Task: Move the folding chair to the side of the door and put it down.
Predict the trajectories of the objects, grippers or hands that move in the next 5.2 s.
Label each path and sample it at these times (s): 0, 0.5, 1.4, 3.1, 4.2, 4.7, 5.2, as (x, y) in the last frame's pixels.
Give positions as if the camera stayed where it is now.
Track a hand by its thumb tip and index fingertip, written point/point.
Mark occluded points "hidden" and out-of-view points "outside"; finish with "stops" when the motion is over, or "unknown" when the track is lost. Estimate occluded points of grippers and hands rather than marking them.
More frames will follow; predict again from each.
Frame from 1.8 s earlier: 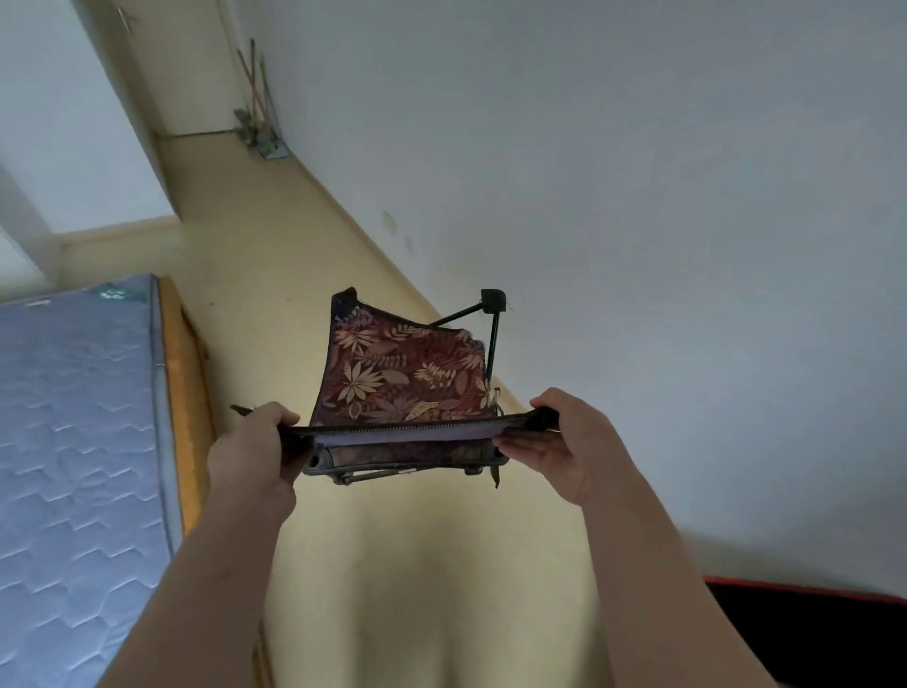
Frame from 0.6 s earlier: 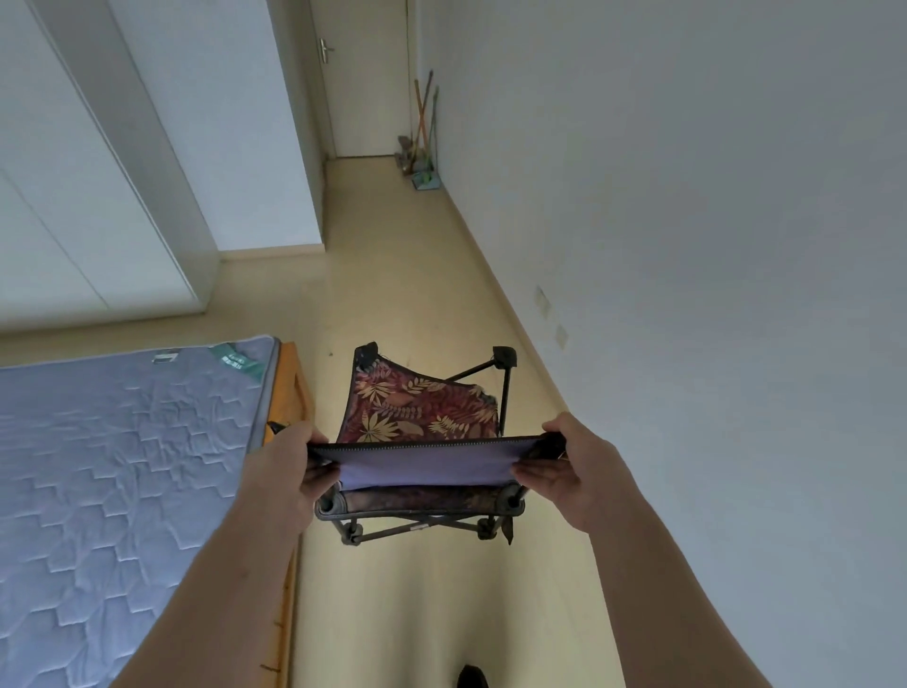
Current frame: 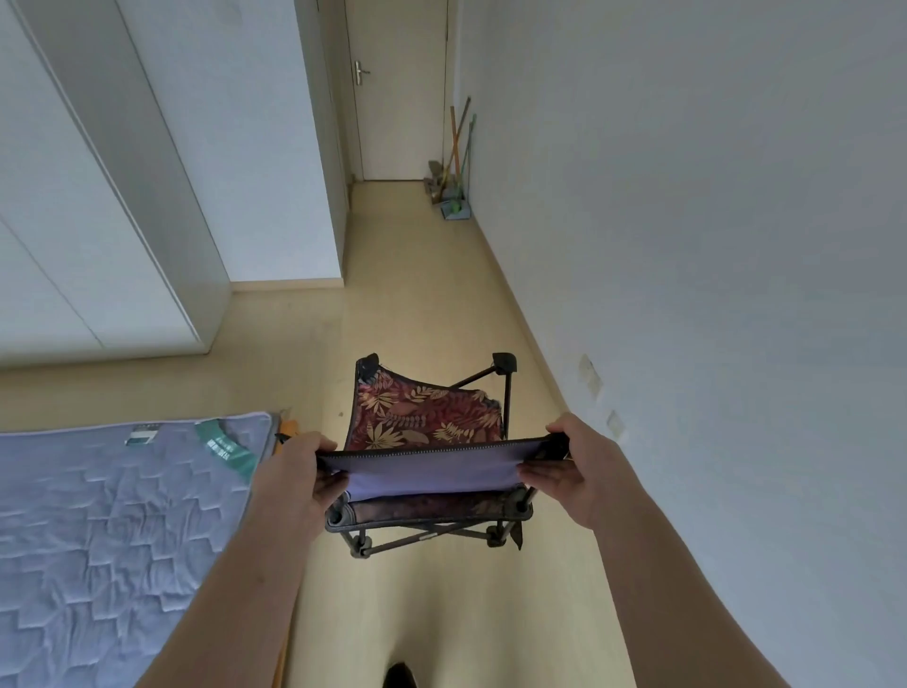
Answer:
floral folding chair with blue back: (431, 452) (418, 277) (403, 162) (391, 91) (382, 76) (389, 86) (391, 118)
left hand: (333, 451)/(330, 454) (356, 292)/(354, 292) (366, 178)/(364, 178) (369, 103)/(370, 102) (365, 83)/(364, 85) (373, 91)/(373, 91) (376, 117)/(376, 120)
right hand: (541, 433)/(543, 441) (493, 287)/(494, 293) (447, 169)/(448, 173) (416, 99)/(416, 100) (402, 82)/(402, 84) (407, 89)/(407, 93) (409, 119)/(409, 123)

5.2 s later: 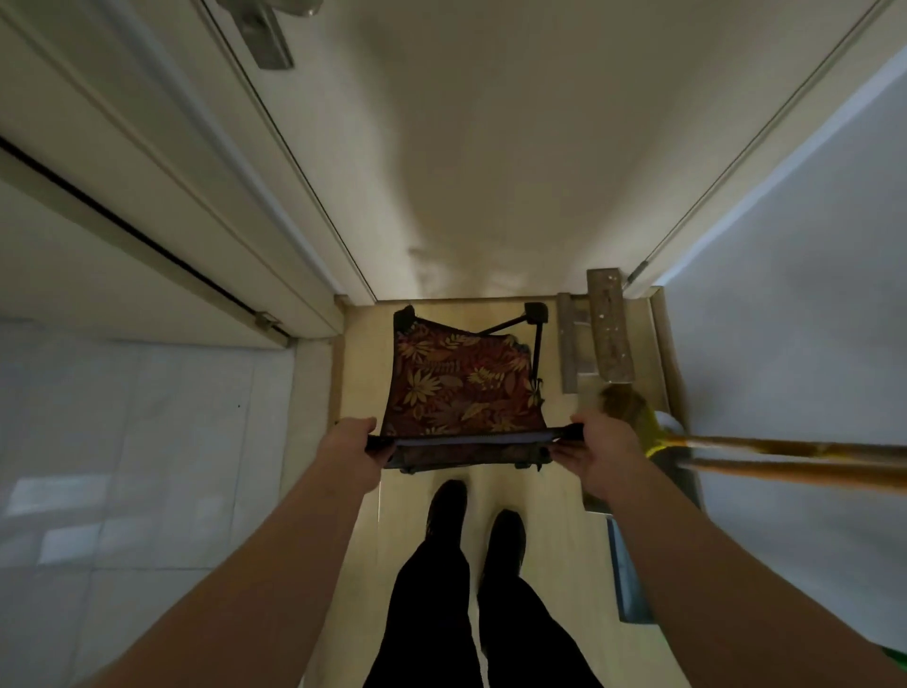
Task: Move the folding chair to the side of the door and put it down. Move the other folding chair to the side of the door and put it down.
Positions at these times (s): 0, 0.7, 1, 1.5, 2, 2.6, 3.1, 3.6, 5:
floral folding chair with blue back: (465, 393) (455, 378) (455, 367) (455, 331) (456, 317) (493, 311) (493, 311) (493, 311) hidden
left hand: (379, 424)/(380, 421) (383, 423)/(387, 425) (391, 419)/(380, 422) (396, 377)/(382, 372) (389, 351)/(379, 352) (393, 167)/(393, 206) unknown
right hand: (570, 422)/(565, 423) (544, 420)/(536, 430) (545, 402)/(539, 417) (544, 352)/(542, 368) (539, 329)/(538, 347) (629, 127)/(600, 196) unknown

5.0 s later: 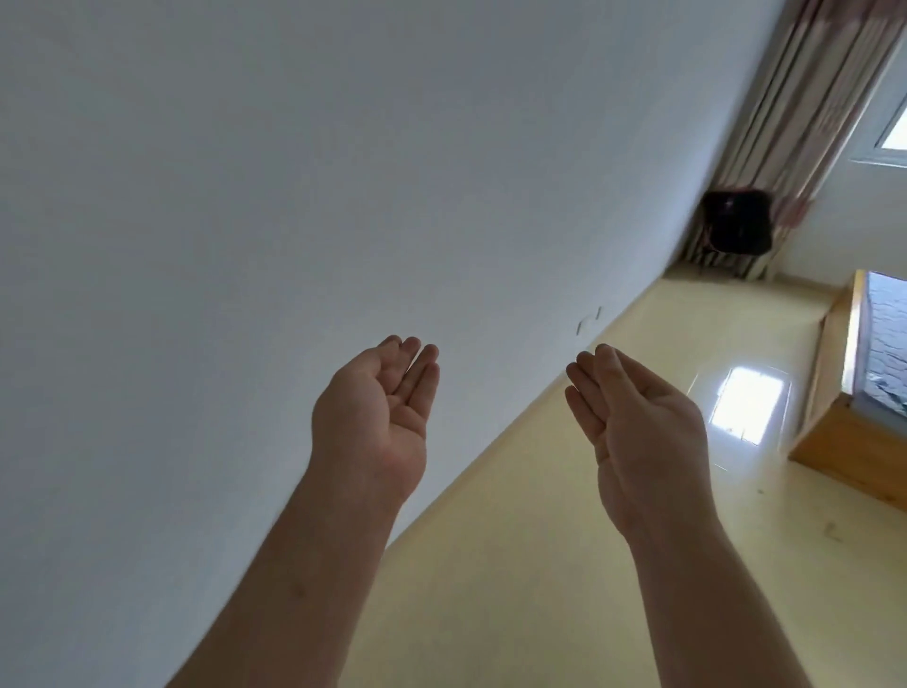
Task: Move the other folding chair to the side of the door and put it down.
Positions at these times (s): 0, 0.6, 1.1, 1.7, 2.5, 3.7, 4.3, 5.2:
left hand: (398, 357)/(409, 347) (575, 231)/(583, 231) (657, 202)/(662, 202) (700, 178)/(705, 178) (757, 155)/(760, 155) (803, 138)/(804, 139) (783, 146)/(783, 147) (764, 175)/(760, 179)
right hand: (604, 354)/(594, 350) (691, 238)/(690, 242) (743, 210)/(740, 213) (766, 175)/(764, 178) (809, 153)/(807, 156) (841, 139)/(838, 142) (816, 138)/(814, 141) (774, 178)/(775, 181)

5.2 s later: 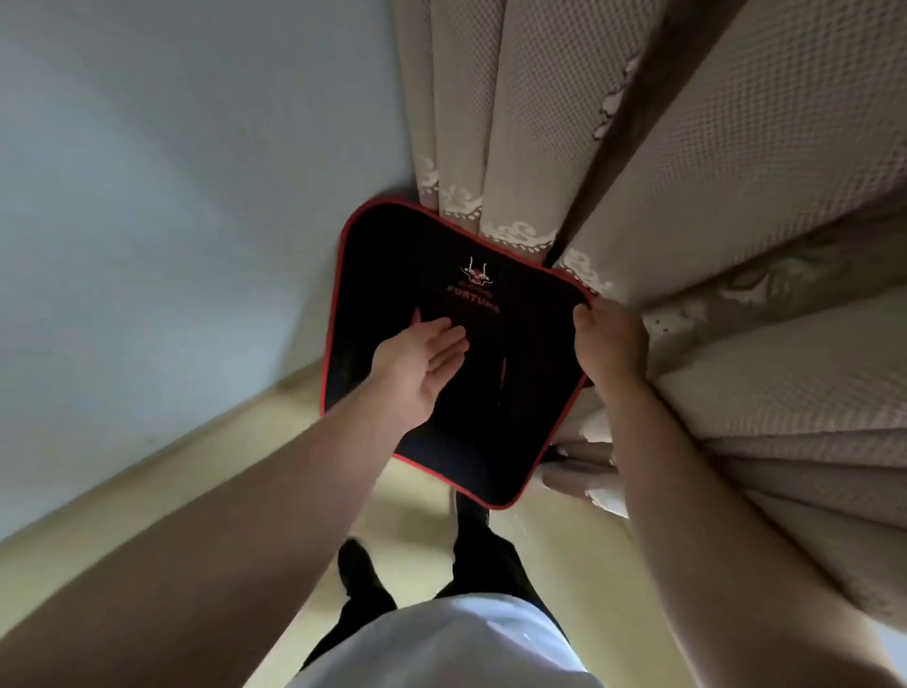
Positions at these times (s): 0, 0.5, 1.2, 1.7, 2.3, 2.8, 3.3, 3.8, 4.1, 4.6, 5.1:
black folding chair with red trim: (456, 372) (460, 347) (392, 369) (376, 368) (354, 378) (376, 390) (373, 401) (359, 407) (348, 425) (266, 488) (94, 682)
left hand: (443, 328)/(449, 325) (447, 350)/(450, 347) (402, 454)/(404, 438) (397, 516)/(394, 476) (316, 548)/(339, 502) (288, 533)/(278, 539) (254, 503)/(216, 536) (280, 489)/(210, 520) (275, 542)/(201, 554) outside outside
right hand: (586, 308)/(580, 330) (573, 323)/(586, 309) (467, 411)/(470, 398) (427, 420)/(434, 414) (360, 458)/(358, 450) (336, 486)/(340, 486) (390, 428)/(396, 424) (452, 379)/(454, 378) (440, 398)/(439, 364) (286, 420)/(276, 373) outside

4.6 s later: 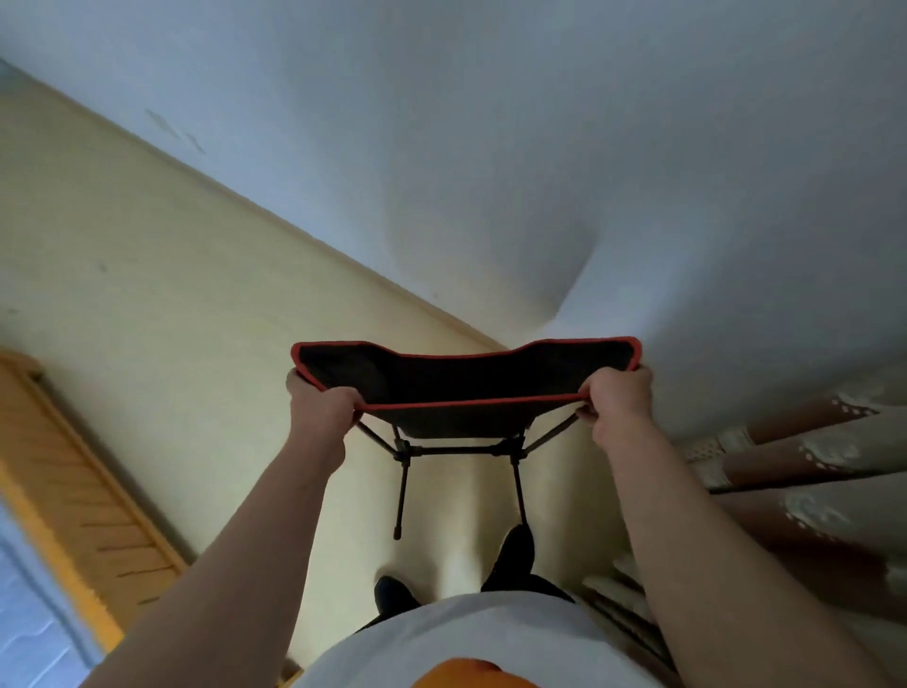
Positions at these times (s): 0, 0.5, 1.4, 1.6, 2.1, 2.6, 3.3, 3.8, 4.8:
black folding chair with red trim: (463, 392) (218, 395) outside outside outside outside outside outside outside
left hand: (355, 408)/(322, 370) (66, 445)/(17, 417) outside outside outside outside outside outside outside
right hand: (590, 394)/(612, 365) (374, 317)/(396, 271) (36, 248)/(43, 201) (7, 200)/(17, 159) outside outside outside outside outside

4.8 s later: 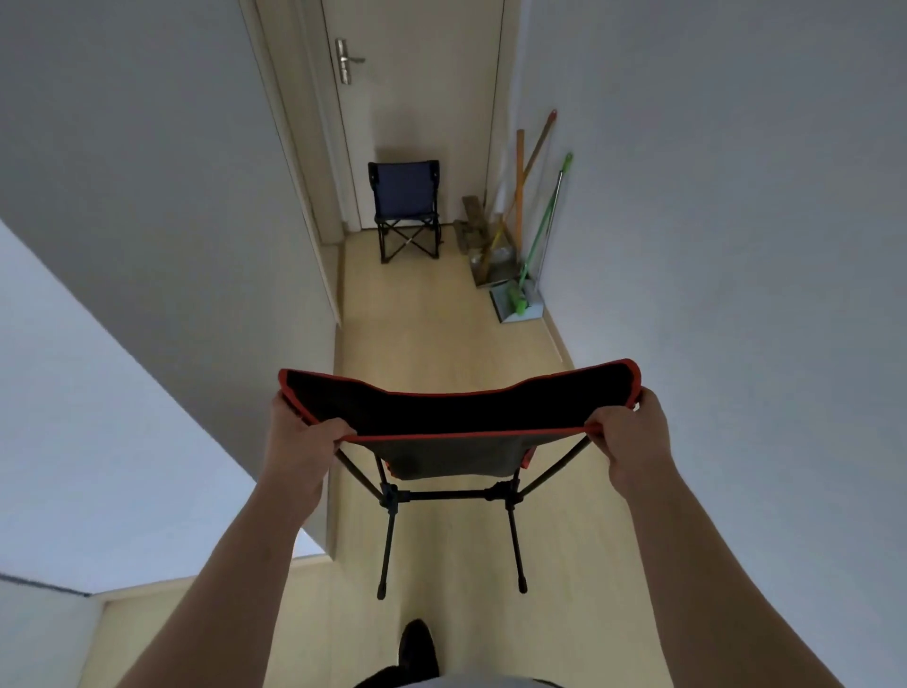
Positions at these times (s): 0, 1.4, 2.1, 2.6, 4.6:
black folding chair with red trim: (456, 433) (426, 154) (423, 143) (421, 164) (425, 207)
left hand: (352, 432)/(324, 388) (382, 155)/(363, 148) (389, 141)/(372, 143) (391, 172)/(375, 173) (386, 233)/(382, 240)
right hand: (590, 420)/(611, 387) (484, 151)/(493, 145) (467, 144)/(475, 141) (463, 171)/(473, 168) (475, 214)/(478, 219)

